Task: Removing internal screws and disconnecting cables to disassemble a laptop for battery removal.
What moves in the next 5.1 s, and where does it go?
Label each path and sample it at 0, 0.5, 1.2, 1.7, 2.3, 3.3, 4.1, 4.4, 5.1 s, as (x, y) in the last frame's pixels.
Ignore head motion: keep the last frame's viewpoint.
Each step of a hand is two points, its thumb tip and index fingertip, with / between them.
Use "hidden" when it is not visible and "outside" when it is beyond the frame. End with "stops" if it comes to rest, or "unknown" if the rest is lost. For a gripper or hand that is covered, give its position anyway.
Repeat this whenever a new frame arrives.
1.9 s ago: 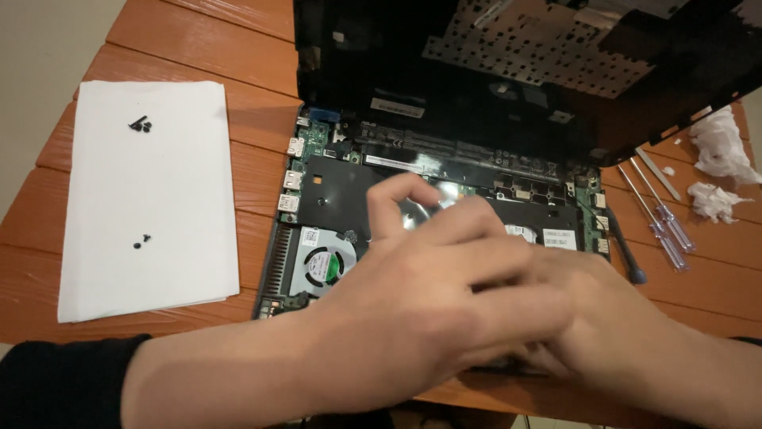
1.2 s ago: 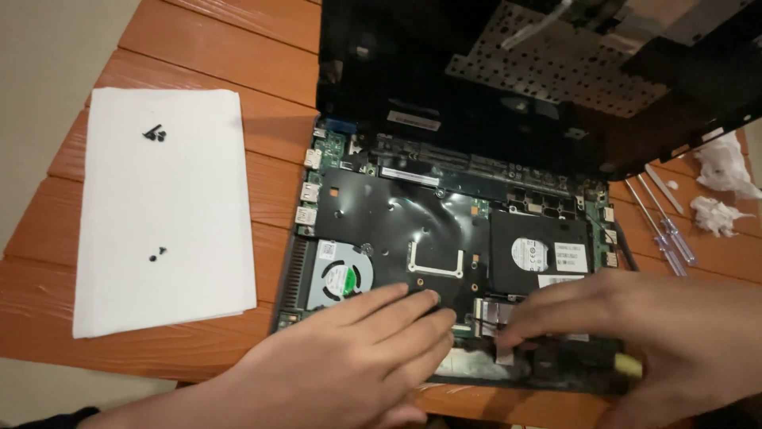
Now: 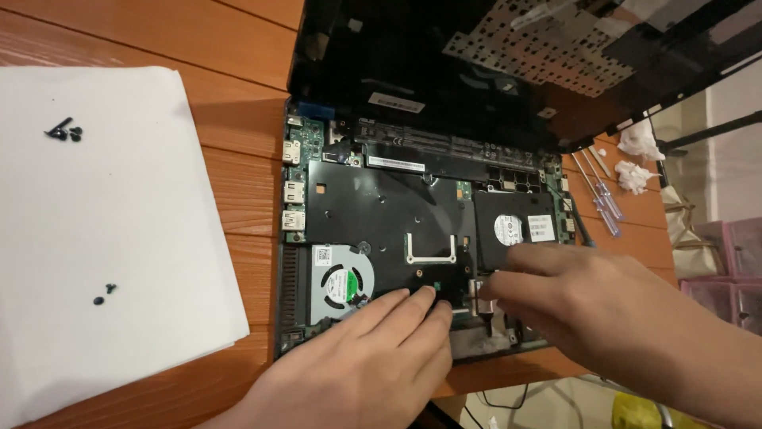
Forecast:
left hand: (433, 359)/(439, 331) (442, 375)/(442, 330) (432, 359)/(440, 327) (431, 363)/(441, 327) (435, 365)/(440, 331) (431, 365)/(439, 331) (431, 371)/(439, 333) (427, 372)/(438, 331) (443, 357)/(446, 325)
right hand: (511, 306)/(494, 300) (520, 314)/(500, 304) (522, 308)/(505, 316) (505, 309)/(519, 320) (499, 297)/(515, 312) (508, 301)/(509, 314) (511, 309)/(499, 318) (496, 313)/(498, 320) (486, 313)/(463, 284)

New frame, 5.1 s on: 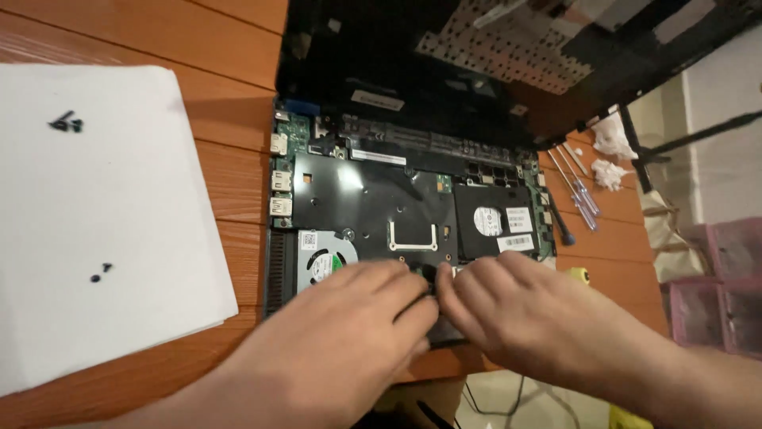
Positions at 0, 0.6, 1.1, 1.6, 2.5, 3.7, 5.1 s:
black screwdriver with yellow cap: (576, 278) (553, 302) hidden hidden (521, 281) (527, 281) hidden
left hand: (427, 341)/(430, 312) (515, 298)/(528, 310) (627, 320)/(595, 332) (502, 298)/(612, 287) (462, 288)/(473, 286) (451, 279)/(462, 285) (459, 275)/(469, 278)
right hand: (469, 302)/(446, 276) (451, 278)/(446, 268) (462, 301)/(469, 292) (568, 345)/(547, 309) (573, 319)/(546, 280) (503, 302)/(516, 254) (502, 279)/(478, 259)

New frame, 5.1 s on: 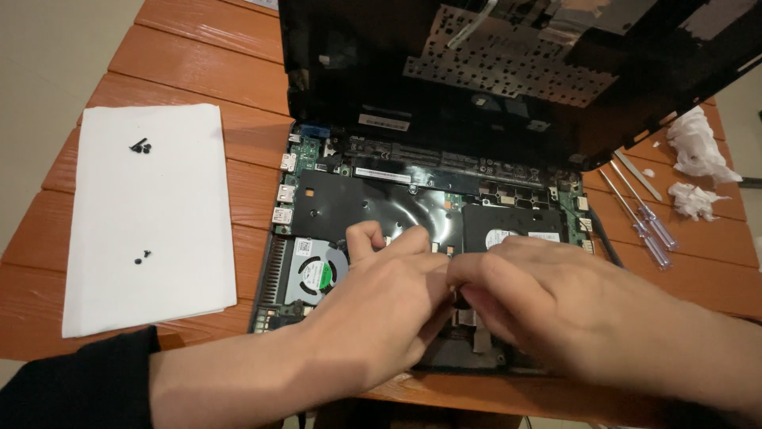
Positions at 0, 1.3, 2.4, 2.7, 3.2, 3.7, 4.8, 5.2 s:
left hand: (443, 296)/(453, 301) (422, 305)/(443, 290) (459, 318)/(470, 305) (464, 323)/(452, 315) (464, 319)/(439, 305) (451, 321)/(437, 305) (467, 320)/(463, 262) (439, 298)/(458, 284)
right hand: (478, 304)/(456, 280) (485, 330)/(484, 319) (474, 315)/(483, 295) (480, 320)/(488, 313) (478, 315)/(484, 313) (496, 313)/(477, 325) (484, 324)/(485, 325) (475, 319)/(455, 296)

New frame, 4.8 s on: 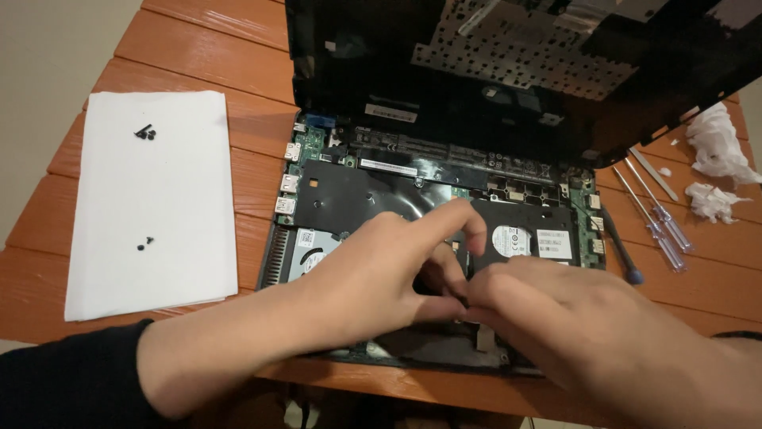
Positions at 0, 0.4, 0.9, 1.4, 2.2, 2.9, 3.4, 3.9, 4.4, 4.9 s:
black screwdriver with yellow cap: hidden hidden (478, 298) (492, 292) (500, 262) (571, 272) (572, 260) (524, 288) (520, 295) hidden
left hand: (469, 317)/(468, 258) (442, 294)/(462, 280) (456, 306)/(458, 293) (451, 305)/(449, 300) (463, 305)/(441, 299) (367, 300)/(354, 285) (337, 312)/(333, 287) (336, 309)/(336, 285) (338, 310)/(337, 283) (334, 305)/(336, 286)
right hand: (487, 322)/(488, 323) (478, 316)/(458, 293) (481, 318)/(487, 288) (509, 323)/(508, 261) (464, 301)/(485, 290) (509, 244)/(477, 298) (560, 279)/(536, 304) (521, 253)/(522, 313) (522, 259)/(521, 322) (487, 262)/(510, 322)

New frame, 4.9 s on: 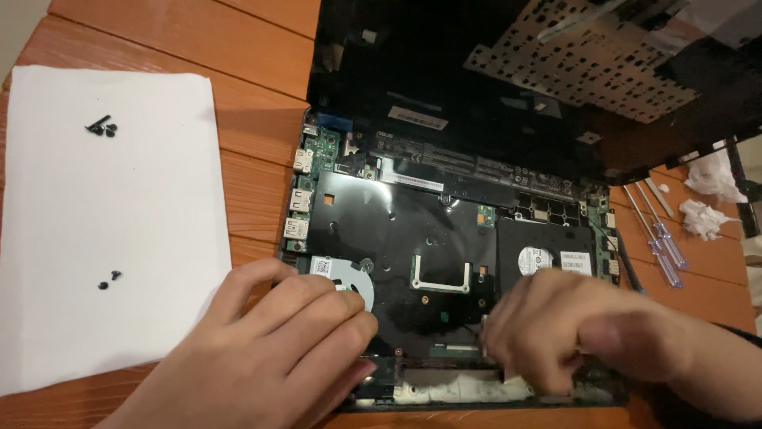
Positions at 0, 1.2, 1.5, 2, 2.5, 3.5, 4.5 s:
black screwdriver with yellow cap: hidden (604, 384) (589, 366) (564, 336) (541, 344) (536, 349) hidden
left hand: (367, 353)/(367, 328) (363, 373)/(367, 338) (349, 351)/(367, 333) outside/(435, 324) (486, 338)/(496, 336) (487, 337)/(487, 337) (497, 333)/(469, 354)
right hand: (593, 331)/(589, 383) (624, 364)/(607, 391) (610, 367)/(605, 395) (603, 328)/(565, 372) (624, 366)/(564, 353) (610, 375)/(555, 356) (519, 380)/(551, 319)

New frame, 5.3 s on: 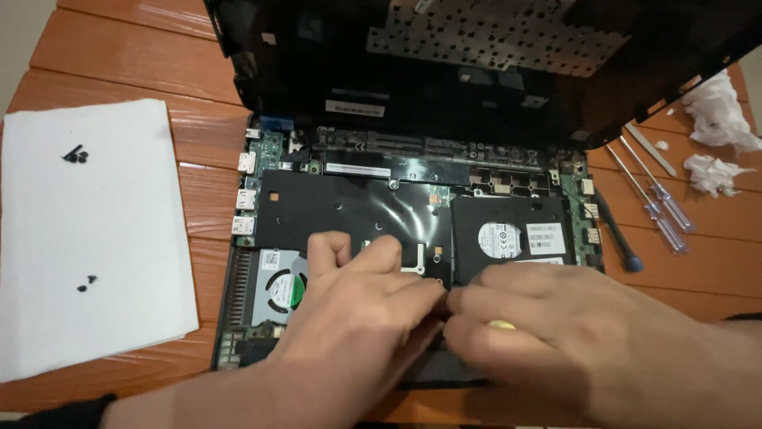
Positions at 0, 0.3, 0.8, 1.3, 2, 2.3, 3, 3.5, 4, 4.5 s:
black screwdriver with yellow cap: (497, 324) (507, 361) (477, 297) (485, 300) (500, 311) (451, 323) (476, 326) (494, 327) (485, 306) (481, 309)
left hand: (443, 307)/(405, 334) (430, 298)/(409, 325) (385, 304)/(392, 263) (322, 317)/(340, 288) (325, 317)/(339, 291) (326, 318)/(340, 291) (433, 324)/(430, 323) (433, 313)/(446, 319) (432, 299)/(433, 318) (433, 306)/(417, 329)
right hand: outside/(454, 356) (483, 376)/(487, 374) (479, 320)/(496, 297) (485, 323)/(492, 282) (496, 329)/(509, 337) (486, 391)/(474, 362) (505, 398)/(462, 343) (508, 409)/(455, 325) (530, 329)/(527, 314) (493, 329)/(515, 287)

